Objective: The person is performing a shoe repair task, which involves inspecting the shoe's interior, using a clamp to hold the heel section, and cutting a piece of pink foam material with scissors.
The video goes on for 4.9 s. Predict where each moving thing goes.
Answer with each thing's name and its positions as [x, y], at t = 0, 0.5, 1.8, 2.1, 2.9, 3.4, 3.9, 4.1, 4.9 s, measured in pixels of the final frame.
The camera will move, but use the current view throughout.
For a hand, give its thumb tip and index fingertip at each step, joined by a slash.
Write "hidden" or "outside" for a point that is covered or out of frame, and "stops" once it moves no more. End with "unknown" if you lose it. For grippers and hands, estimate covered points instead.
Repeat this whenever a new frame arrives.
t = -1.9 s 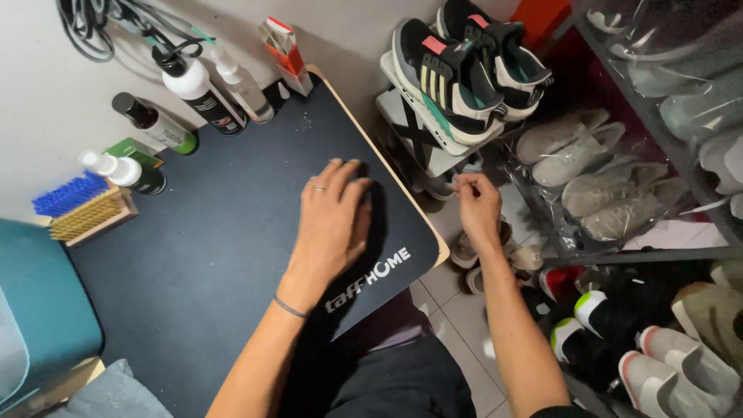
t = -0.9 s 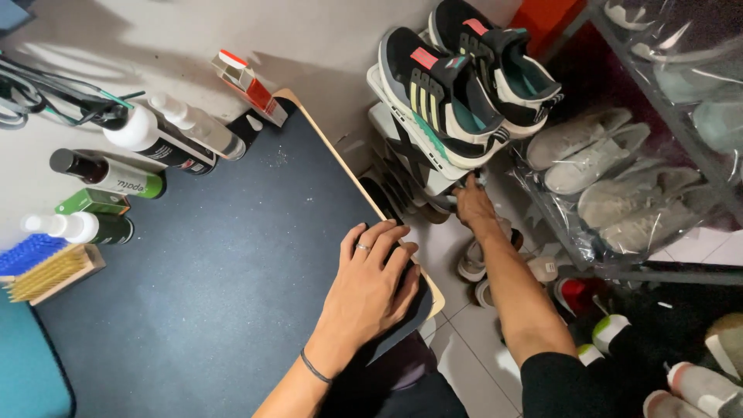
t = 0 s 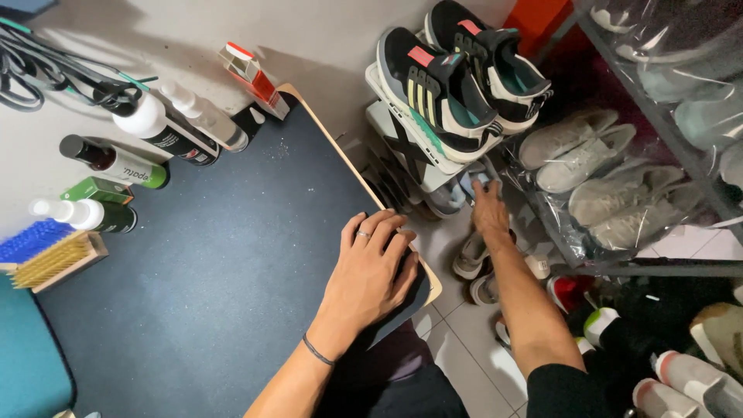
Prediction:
light blue sneaker: [474, 181] [494, 194] [177, 311] [142, 343] [137, 354] [146, 341] [190, 312] [185, 313] [175, 307]
left hand: [415, 256]/[412, 241] [414, 256]/[411, 240] [142, 289]/[189, 276] [85, 332]/[149, 307] [151, 381]/[117, 292] [67, 336]/[107, 276] [75, 278]/[87, 266] [56, 279]/[78, 269] [28, 310]/[18, 274]
right hand: [480, 201]/[480, 182] [501, 223]/[505, 214] [211, 399]/[184, 395] [189, 371]/[144, 337] [142, 347]/[118, 308] [163, 220]/[201, 257] [150, 261]/[160, 255] [147, 259]/[155, 254] [141, 288]/[128, 253]

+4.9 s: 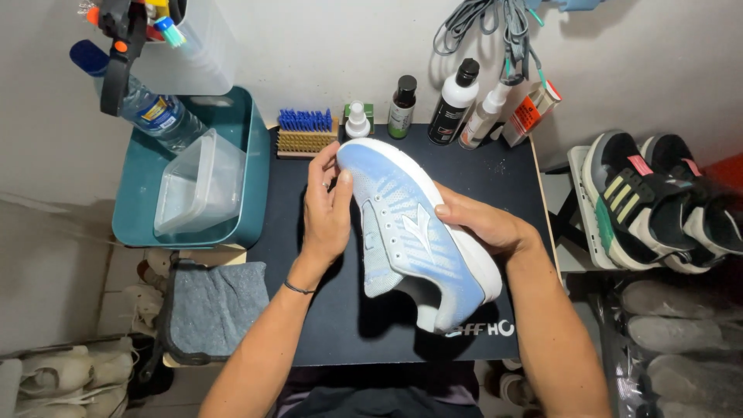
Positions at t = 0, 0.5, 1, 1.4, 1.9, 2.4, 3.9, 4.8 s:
light blue sneaker: [418, 232] [435, 232] [424, 237] [416, 219] [401, 220] [393, 218] [400, 225] [403, 212]
left hand: [343, 173]/[335, 146] [408, 214]/[388, 187] [458, 300]/[427, 286] [454, 237]/[407, 232] [428, 192]/[398, 213] [414, 177]/[395, 203] [424, 203]/[397, 220] [398, 184]/[396, 202]
right hand: [426, 207]/[401, 176] [432, 196]/[407, 184] [425, 194]/[406, 218] [473, 165]/[436, 178] [458, 236]/[447, 196] [455, 229]/[443, 189] [443, 206]/[438, 206] [502, 172]/[432, 176]

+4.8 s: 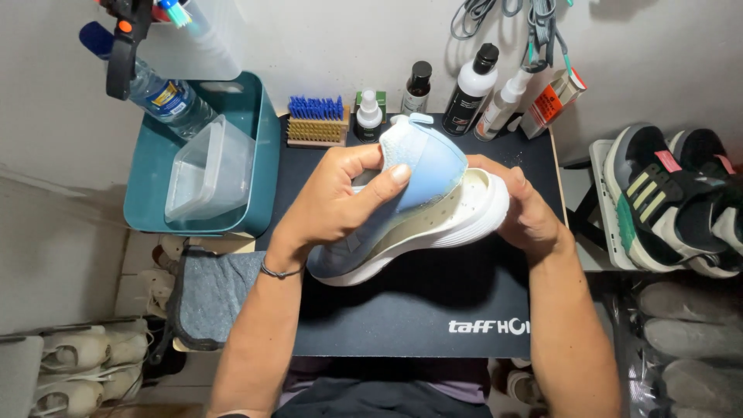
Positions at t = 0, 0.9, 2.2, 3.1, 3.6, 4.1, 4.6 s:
light blue sneaker: [409, 203] [434, 188] [416, 215] [392, 228] [399, 219] [404, 206] [398, 200]
left hand: [404, 174]/[402, 192] [448, 176]/[424, 191] [430, 226]/[414, 125] [415, 224]/[395, 145] [406, 229]/[399, 143] [392, 222]/[413, 139] [382, 210]/[410, 132]
right hand: [516, 163]/[441, 166] [454, 240]/[463, 137] [453, 205]/[439, 161] [430, 219]/[419, 188] [446, 229]/[442, 153] [481, 226]/[466, 171] [455, 246]/[464, 217]

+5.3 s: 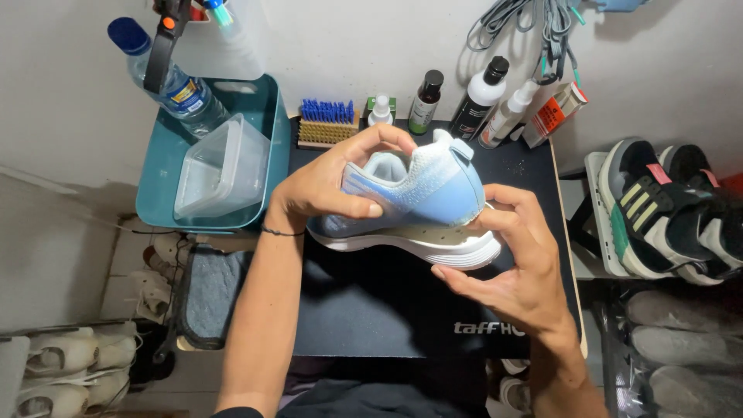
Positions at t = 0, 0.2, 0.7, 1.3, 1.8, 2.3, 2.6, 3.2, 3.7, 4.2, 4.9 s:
light blue sneaker: [409, 200] [419, 209] [397, 223] [388, 237] [390, 237] [383, 233] [383, 234] [387, 229] [390, 224] [393, 232] [393, 232]
black and orange bar clamp: [166, 33] [166, 33] [166, 33] [166, 33] [166, 33] [166, 33] [166, 33] [166, 33] [166, 33] [166, 33] outside
left hand: [380, 209]/[411, 155] [402, 240]/[411, 196] [381, 230]/[346, 188] [385, 234]/[374, 216] [347, 188]/[318, 180] [384, 245]/[343, 232] [394, 243]/[353, 233] [390, 237]/[367, 215] [377, 231]/[362, 212] [85, 49]/[43, 29] outside
right hand: [437, 269]/[473, 227] [436, 274]/[473, 243] [424, 294]/[452, 268] [456, 316]/[471, 302] [430, 233]/[424, 225] [416, 244]/[416, 235] [411, 241]/[414, 238] [410, 243]/[410, 229] [411, 237]/[406, 233] [295, 89]/[280, 61] outside

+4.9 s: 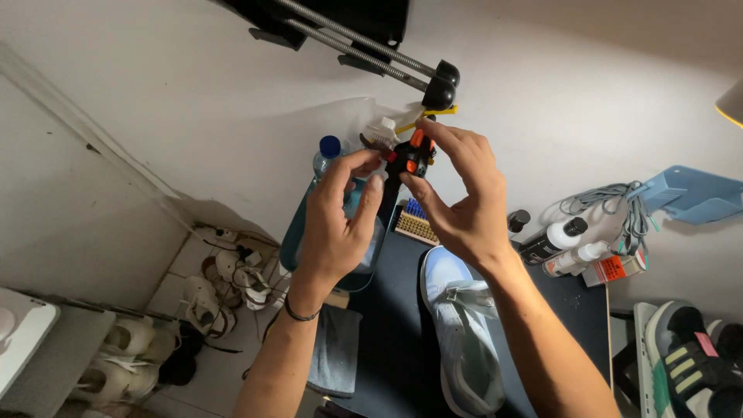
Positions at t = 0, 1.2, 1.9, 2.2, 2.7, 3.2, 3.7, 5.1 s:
black and orange bar clamp: [411, 157] [533, 296] [529, 311] [528, 314] [519, 331] [527, 329] [525, 324] [518, 336]
left hand: [380, 178]/[380, 155] [519, 312]/[521, 311] [535, 314]/[528, 326] [536, 322]/[527, 330] [559, 316]/[554, 309] [568, 324]/[566, 314] [541, 322]/[539, 319] [546, 303]/[553, 306]
right hand: [406, 172]/[424, 119] [567, 280]/[544, 245] [534, 328]/[552, 307] [531, 331]/[549, 316] [531, 336]/[541, 330] [530, 340]/[542, 337] [554, 340]/[556, 320] [543, 348]/[545, 334]

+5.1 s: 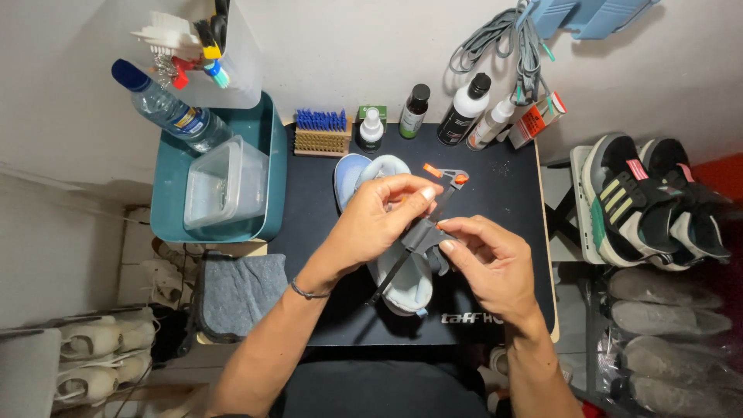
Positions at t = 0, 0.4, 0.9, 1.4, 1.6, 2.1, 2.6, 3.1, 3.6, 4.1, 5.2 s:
light blue sneaker: [385, 236] [385, 236] [385, 236] [380, 234] [381, 234] [374, 234] [368, 232] [370, 231] [369, 223] [377, 228] [372, 220]
black and orange bar clamp: [424, 232] [450, 218] [457, 221] [448, 252] [448, 244] [432, 249] [418, 264] [432, 212] [420, 216] [439, 239] [433, 223]
left hand: [430, 192]/[441, 192] [434, 213]/[438, 197] [348, 236]/[350, 223] [379, 258]/[351, 244] [400, 271]/[354, 244] [367, 273]/[362, 243] [370, 229]/[368, 233] [370, 228]/[379, 228] [385, 231]/[372, 224] [383, 244]/[380, 235] [381, 219]/[371, 223]
right hand: [441, 241]/[441, 225] [460, 234]/[465, 198] [462, 239]/[462, 223] [460, 257]/[446, 248] [462, 251]/[449, 242] [446, 255]/[433, 246] [430, 266]/[420, 258] [399, 244]/[430, 205] [402, 240]/[420, 208] [443, 252]/[438, 236] [441, 215]/[448, 225]

